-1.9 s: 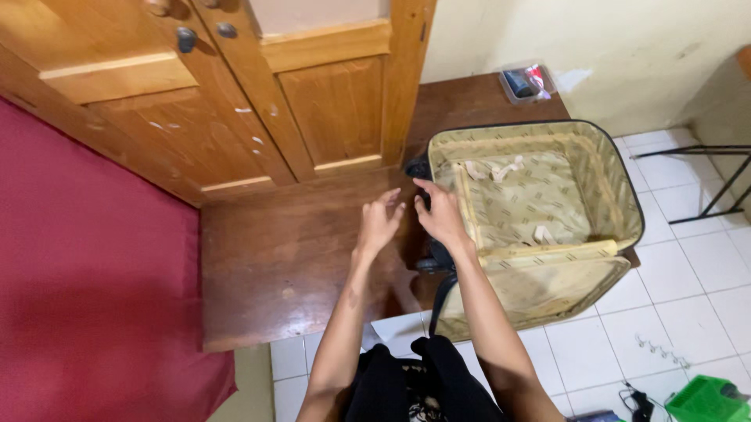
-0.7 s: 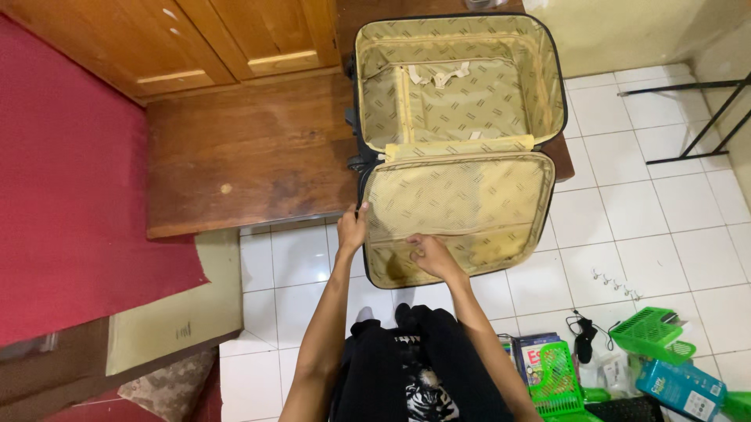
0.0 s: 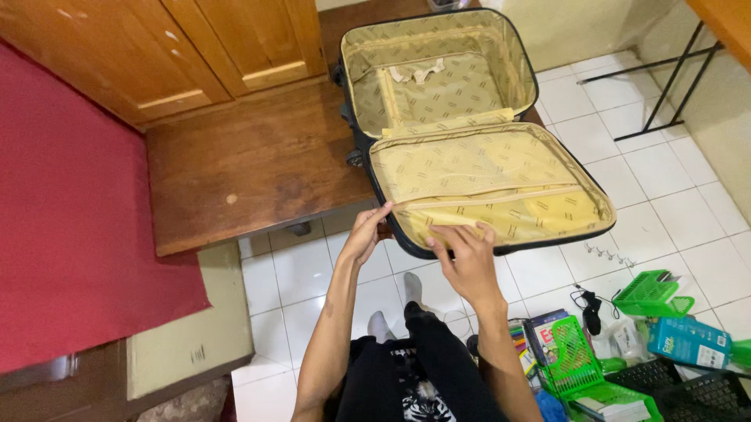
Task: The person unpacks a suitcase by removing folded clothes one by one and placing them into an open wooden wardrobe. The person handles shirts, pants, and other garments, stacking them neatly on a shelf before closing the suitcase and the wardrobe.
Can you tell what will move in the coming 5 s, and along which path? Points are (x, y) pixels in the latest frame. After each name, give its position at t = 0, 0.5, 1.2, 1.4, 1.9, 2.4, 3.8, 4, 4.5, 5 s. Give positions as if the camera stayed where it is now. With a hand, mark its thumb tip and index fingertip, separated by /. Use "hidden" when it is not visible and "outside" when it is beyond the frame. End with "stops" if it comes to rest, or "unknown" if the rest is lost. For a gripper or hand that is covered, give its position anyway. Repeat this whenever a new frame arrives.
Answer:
black suitcase with brown cube pattern: (452, 127) (459, 84) (440, 50) (437, 63) (436, 49) (433, 37) (422, 52) (421, 52) (426, 49) (430, 48)
left hand: (387, 202)/(398, 215) (415, 146)/(395, 108) (359, 76)/(320, 45) (353, 98)/(323, 73) (359, 94)/(338, 75) (359, 78)/(343, 62) (356, 149)/(351, 145) (346, 151)/(344, 148) (323, 111)/(323, 106) (354, 101)/(344, 86)
right hand: (428, 244)/(431, 231) (438, 133)/(445, 110) (402, 116)/(403, 87) (400, 114)/(401, 95) (402, 104)/(407, 89) (387, 95)/(394, 76) (375, 144)/(369, 131) (373, 144)/(376, 130) (375, 139)/(379, 124) (385, 110)/(384, 95)

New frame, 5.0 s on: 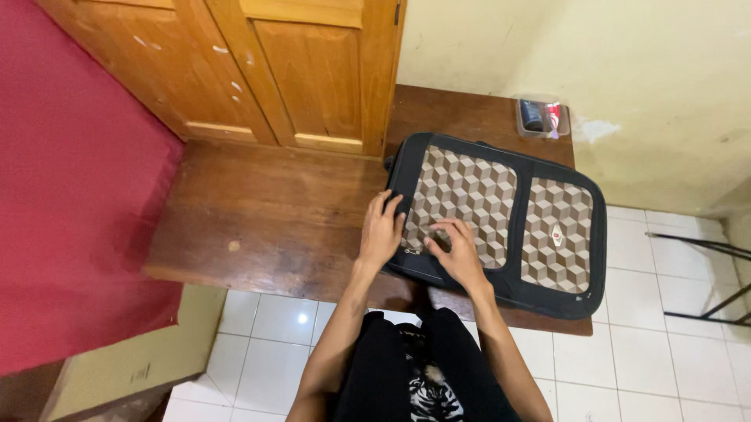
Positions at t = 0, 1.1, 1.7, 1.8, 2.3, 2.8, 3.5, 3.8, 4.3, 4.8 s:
black suitcase with brown cube pattern: (495, 224) (477, 229) (470, 239) (467, 244) (483, 253) (487, 236) (468, 228) (470, 232) (476, 233) (491, 242)
left hand: (401, 215)/(397, 197) (516, 311)/(513, 264) (505, 290)/(494, 253) (499, 289)/(489, 250) (451, 253)/(433, 228) (398, 213)/(371, 202) (367, 192)/(361, 191) (362, 192)/(358, 193) (366, 197)/(362, 200) (404, 172)/(404, 167)
right hand: (426, 242)/(431, 227) (568, 272)/(600, 276) (549, 302)/(573, 311) (539, 313)/(569, 324) (493, 279)/(504, 256) (425, 227)/(433, 201) (359, 188)/(371, 184) (362, 192)/(369, 191) (380, 163)/(387, 163) (450, 153)/(477, 137)

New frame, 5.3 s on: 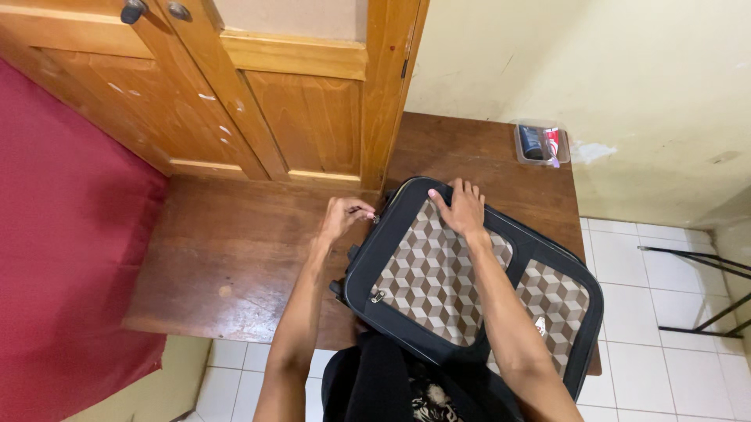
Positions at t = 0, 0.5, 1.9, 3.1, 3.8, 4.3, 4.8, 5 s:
black suitcase with brown cube pattern: (472, 290) (467, 289) (438, 299) (431, 286) (434, 287) (430, 302) stops
left hand: (369, 213)/(371, 208) (384, 185)/(386, 177) (329, 216)/(338, 205) (335, 210)/(326, 205) (336, 213)/(329, 215) (372, 198)/(368, 194) (371, 198)/(368, 200) (376, 201)/(370, 203)
right hand: (431, 192)/(451, 185) (423, 192)/(443, 183) (368, 220)/(379, 204) (331, 193)/(336, 191) (360, 184)/(367, 185) (376, 187)/(379, 190) (391, 192)/(402, 199) (407, 200)/(415, 205)

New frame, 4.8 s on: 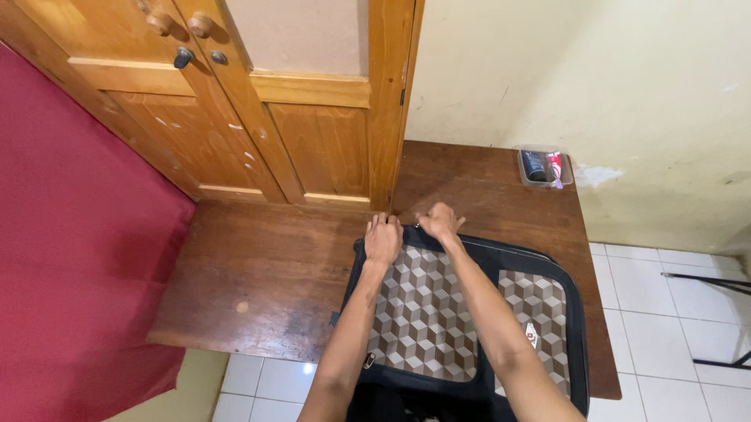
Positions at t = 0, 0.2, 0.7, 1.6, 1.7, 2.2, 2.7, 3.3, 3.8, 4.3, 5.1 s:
black suitcase with brown cube pattern: (464, 322) (465, 324) (467, 332) (454, 338) (459, 337) (462, 334) (457, 334) (449, 341) (440, 342) (446, 337) (453, 324)
left hand: (398, 222)/(395, 224) (403, 225)/(398, 227) (431, 228)/(417, 227) (448, 236)/(441, 239) (453, 236)/(446, 237) (440, 231)/(439, 199) (449, 230)/(446, 219) (451, 237)/(444, 236) (546, 273)/(536, 267) (542, 266)/(529, 263) (535, 244)/(524, 242)
right hand: (417, 215)/(428, 222) (433, 223)/(441, 227) (485, 250)/(489, 245) (466, 246)/(473, 246) (456, 238)/(462, 244) (448, 236)/(449, 236) (450, 229)/(456, 234) (542, 261)/(547, 268) (537, 259)/(540, 266) (551, 253)/(557, 247) (532, 236)/(527, 235)

